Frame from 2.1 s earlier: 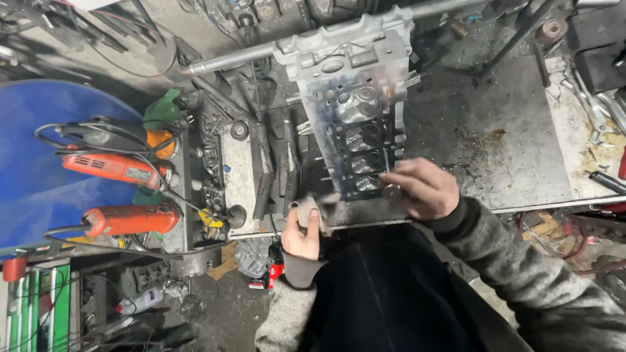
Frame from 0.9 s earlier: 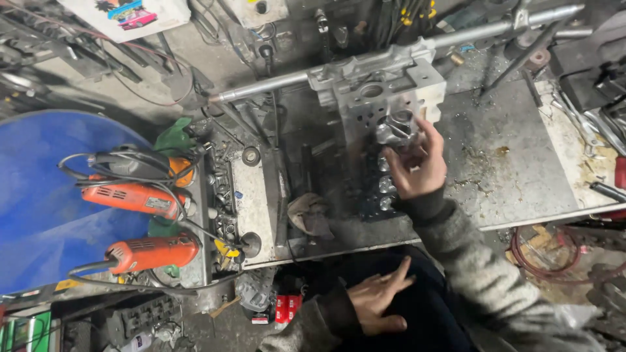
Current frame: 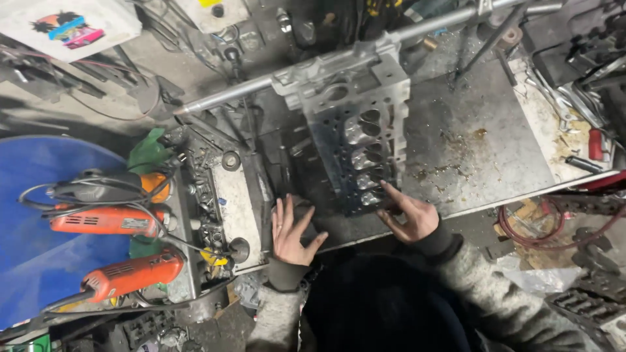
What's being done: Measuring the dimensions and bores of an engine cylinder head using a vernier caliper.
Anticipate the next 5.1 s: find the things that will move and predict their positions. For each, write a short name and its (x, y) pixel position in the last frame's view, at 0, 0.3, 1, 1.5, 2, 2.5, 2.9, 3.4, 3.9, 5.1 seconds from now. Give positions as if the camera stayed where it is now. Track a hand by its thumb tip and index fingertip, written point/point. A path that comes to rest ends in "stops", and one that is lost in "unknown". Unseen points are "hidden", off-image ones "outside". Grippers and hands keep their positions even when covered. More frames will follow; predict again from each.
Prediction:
red air hose with brass coupler: (536, 240) (536, 240) (536, 240) (536, 240) (536, 240) (536, 240) (536, 240) (536, 240) outside outside
left hand: (326, 234)/(312, 208) (359, 140)/(347, 85) (348, 132)/(330, 92) (349, 126)/(340, 88) (360, 122)/(340, 89) (500, 131)/(528, 69) outside outside outside/(623, 176) (578, 235)/(604, 230)
right hand: (381, 213)/(385, 179) (423, 202)/(418, 176) (366, 129)/(364, 71) (373, 117)/(369, 76) (366, 111)/(372, 70) (502, 109)/(534, 52) outside outside outside (588, 256)/(615, 230)

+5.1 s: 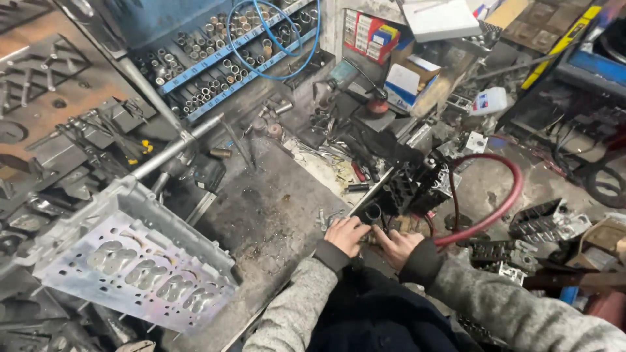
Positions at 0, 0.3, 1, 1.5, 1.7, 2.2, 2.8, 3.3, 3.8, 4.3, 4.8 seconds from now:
red air hose with brass coupler: (504, 207) (471, 217) (477, 197) (315, 181) (286, 175) (237, 159) (259, 162) (245, 153) (226, 132) (238, 142) (274, 99)
left hand: (358, 241)/(367, 229) (337, 223)/(344, 215) (350, 229)/(350, 234) (254, 104)/(240, 97) outside outside (162, 5)/outside outside outside outside (295, 35)/outside
right hand: (376, 251)/(374, 225) (345, 235)/(344, 221) (330, 192)/(325, 198) (384, 179)/(350, 174) (366, 190)/(374, 183) (310, 154)/(297, 135) outside outside outside outside outside

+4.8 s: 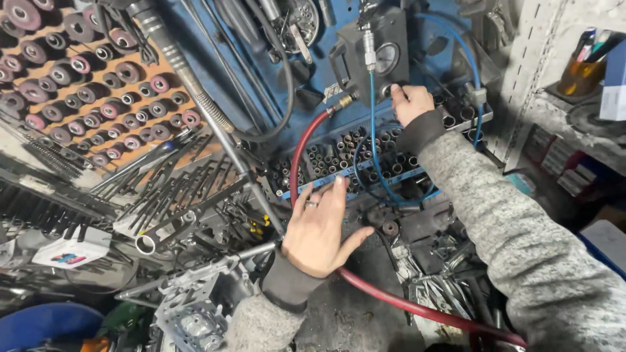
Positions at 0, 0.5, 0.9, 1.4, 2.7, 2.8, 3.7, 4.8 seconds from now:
metal vacuum tester wand with blue tube: (369, 37) (375, 56) outside outside outside outside (359, 341) hidden
left hand: (370, 233)/(341, 175) outside outside/(173, 349) outside (280, 349)/outside (286, 331)/outside (334, 298)/(333, 300) outside
right hand: (394, 86)/(398, 102) (387, 31)/(373, 55) (318, 324)/(315, 311) outside (367, 160)/(395, 173) (380, 132)/(406, 140) (355, 168)/(372, 160) outside

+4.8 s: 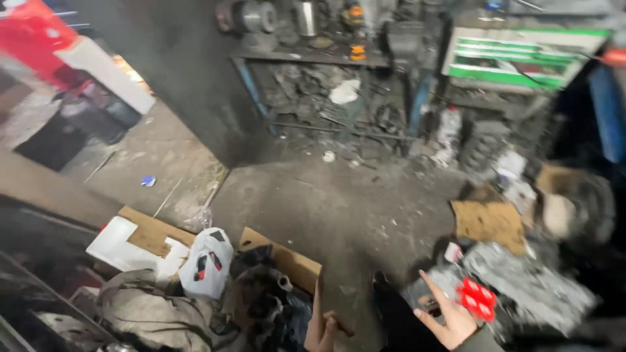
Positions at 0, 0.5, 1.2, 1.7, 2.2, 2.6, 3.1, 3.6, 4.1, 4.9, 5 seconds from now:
left hand: (332, 308)/(315, 283) (256, 206)/(230, 192) (122, 158)/(154, 150) (85, 116)/(114, 118) (95, 84)/(99, 85) (103, 58)/(106, 59) (105, 7)/(109, 10) outside/(101, 3) outside outside/(49, 1) outside/(43, 4)
right hand: (421, 313)/(425, 270) (275, 164)/(269, 142) (164, 100)/(157, 130) (139, 118)/(141, 120) (129, 103)/(130, 106) (114, 52)/(117, 52) (128, 14)/(133, 15) outside outside (52, 1)/(47, 4) (45, 5)/(40, 8)

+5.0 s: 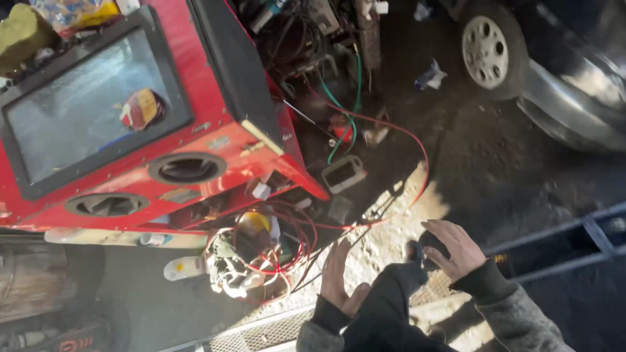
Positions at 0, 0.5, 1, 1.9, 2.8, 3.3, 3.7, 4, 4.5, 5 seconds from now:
left hand: (368, 282)/(343, 243) (390, 92)/(371, 76) (336, 72)/(320, 61) (339, 75)/(323, 58) (362, 99)/(340, 84) unknown
right hand: (426, 250)/(425, 223) (393, 93)/(389, 86) (325, 52)/(321, 52) (305, 57)/(305, 55) (347, 87)/(345, 78) unknown

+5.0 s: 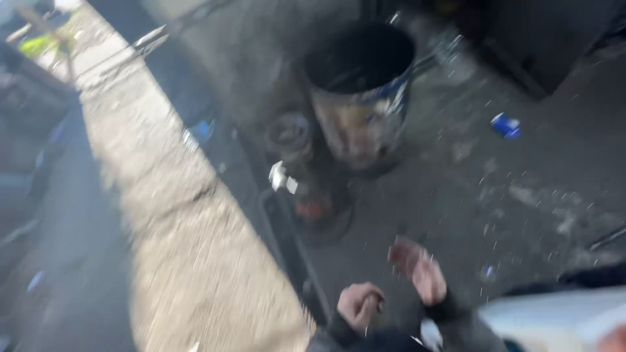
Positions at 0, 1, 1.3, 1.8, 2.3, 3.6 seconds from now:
left hand: (376, 293)/(380, 301) (482, 45)/(476, 44) outside outside unknown
right hand: (420, 268)/(404, 253) (490, 23)/(492, 9) outside outside outside outside

